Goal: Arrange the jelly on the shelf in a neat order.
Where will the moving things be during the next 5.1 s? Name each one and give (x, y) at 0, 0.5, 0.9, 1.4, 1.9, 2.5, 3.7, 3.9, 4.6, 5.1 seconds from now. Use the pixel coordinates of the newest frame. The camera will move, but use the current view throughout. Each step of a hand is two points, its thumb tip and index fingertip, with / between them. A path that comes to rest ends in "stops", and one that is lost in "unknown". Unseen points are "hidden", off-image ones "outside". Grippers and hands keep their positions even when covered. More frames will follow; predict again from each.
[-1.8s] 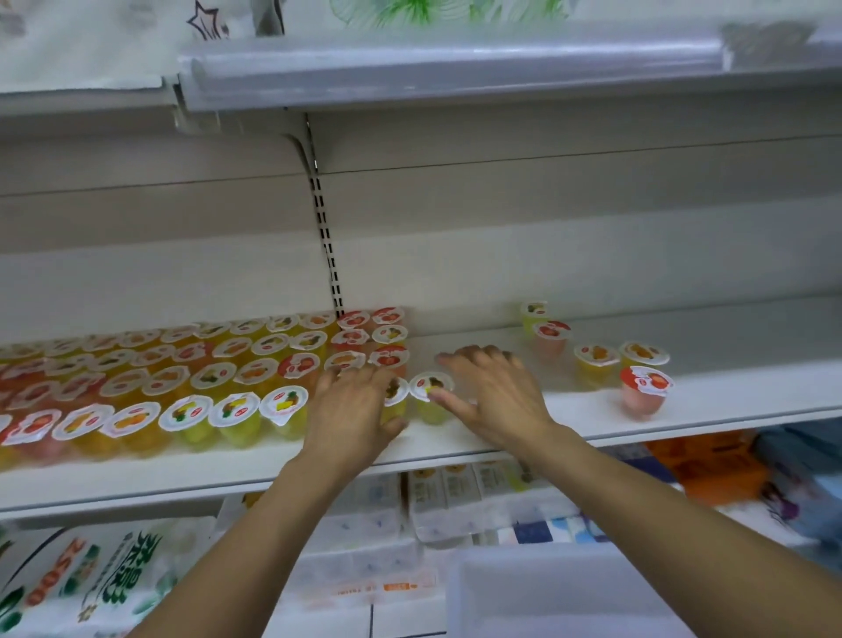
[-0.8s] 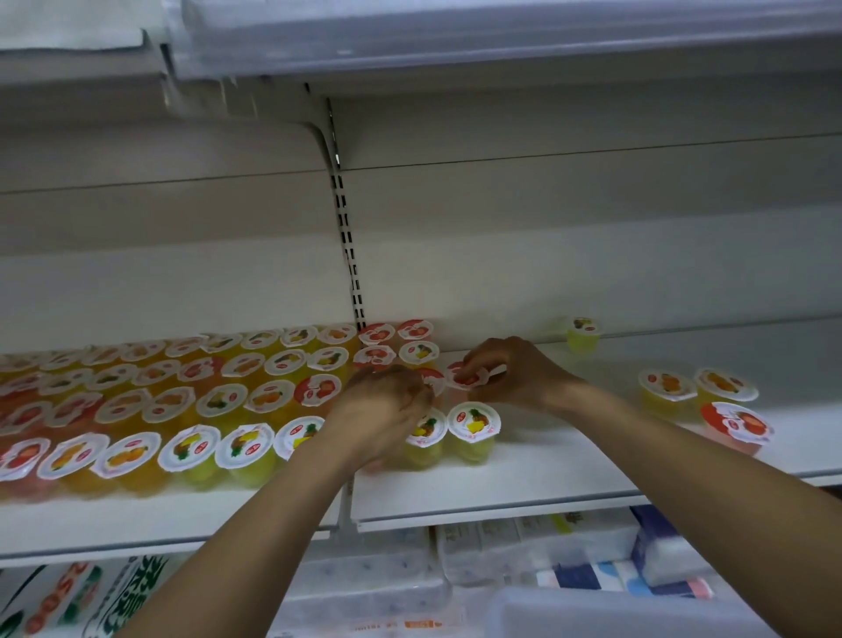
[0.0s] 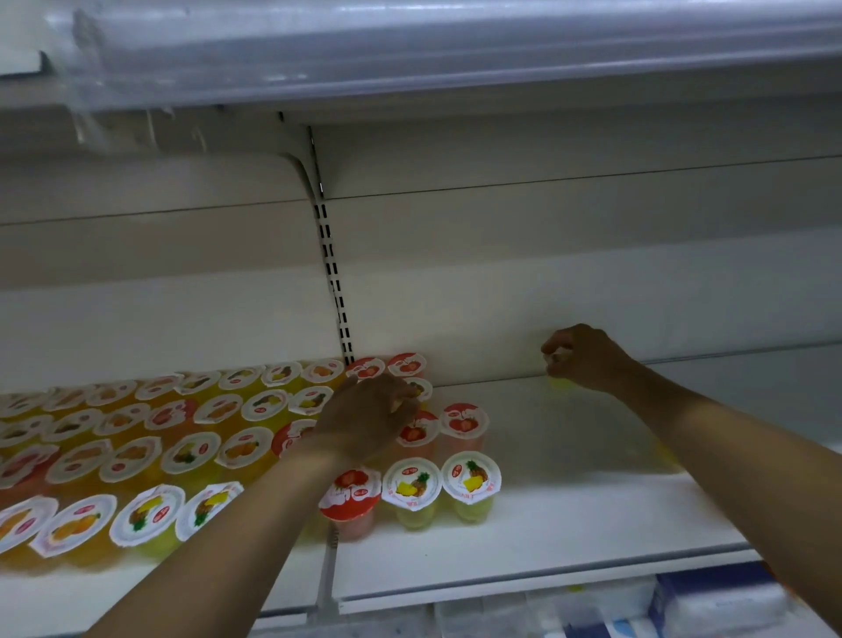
green jelly cup: (562, 367) (456, 386) stops
orange jelly cup: (677, 432) (677, 432) (677, 432) (671, 430) (488, 364) (448, 360) (452, 367) stops
orange jelly cup: (740, 432) (740, 432) (740, 432) (740, 432) (740, 432) (740, 432) (740, 432) (740, 432) (683, 438) (523, 421)
pink jelly cup with red lid: (758, 475) (758, 475) (758, 475) (758, 475) (758, 475) (758, 475) (541, 488) (531, 488) stops
left hand: (419, 395)/(422, 383) (410, 394)/(418, 385) (427, 397)/(431, 377) (466, 425)/(463, 403) (428, 375)/(425, 358) (426, 373)/(420, 354) (470, 491)/(469, 459) (469, 491)/(468, 461) (481, 501)/(469, 466) (473, 489)/(468, 459)
right hand: (548, 371)/(541, 358) (459, 404)/(443, 382) (464, 377)/(454, 361) (687, 438)/(640, 399) (477, 391)/(483, 366) (470, 368)/(455, 342) (531, 504)/(512, 475) (519, 505)/(503, 474) (669, 430)/(662, 407) (523, 446)/(508, 419)

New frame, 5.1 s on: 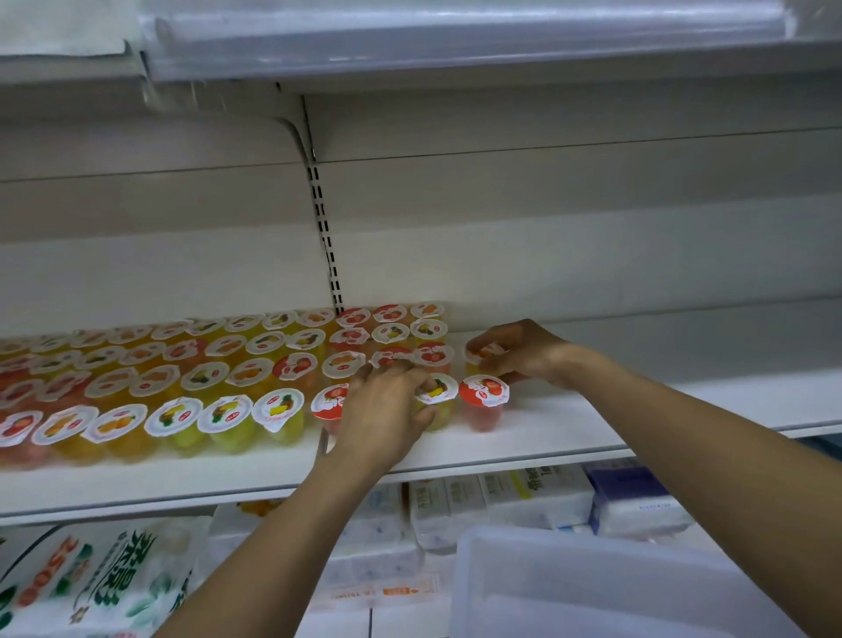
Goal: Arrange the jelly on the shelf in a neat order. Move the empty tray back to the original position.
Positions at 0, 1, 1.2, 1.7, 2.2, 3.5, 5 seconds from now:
left hand: (436, 401)/(433, 379) (444, 410)/(439, 356) (445, 409)/(440, 356) (478, 473)/(471, 410) outside/(439, 612) unknown
right hand: (480, 371)/(470, 353) (477, 422)/(460, 364) (476, 426)/(461, 362) (533, 465)/(525, 421) outside outside unknown

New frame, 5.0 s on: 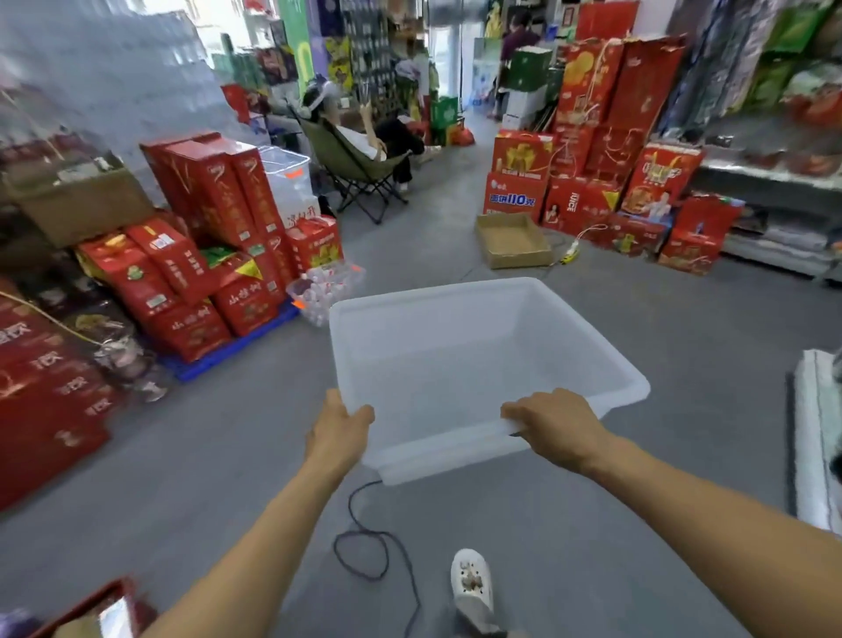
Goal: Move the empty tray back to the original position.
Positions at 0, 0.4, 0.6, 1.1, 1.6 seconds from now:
white plastic tray: (474, 371) (347, 202) (297, 173) (226, 103) (201, 92)
left hand: (366, 411)/(355, 400) (283, 267)/(272, 265) (241, 234)/(231, 232) (185, 146)/(176, 145) (166, 127)/(159, 128)
right hand: (527, 419)/(526, 426) (394, 245)/(389, 248) (340, 211)/(336, 214) (261, 137)/(257, 140) (224, 115)/(222, 118)

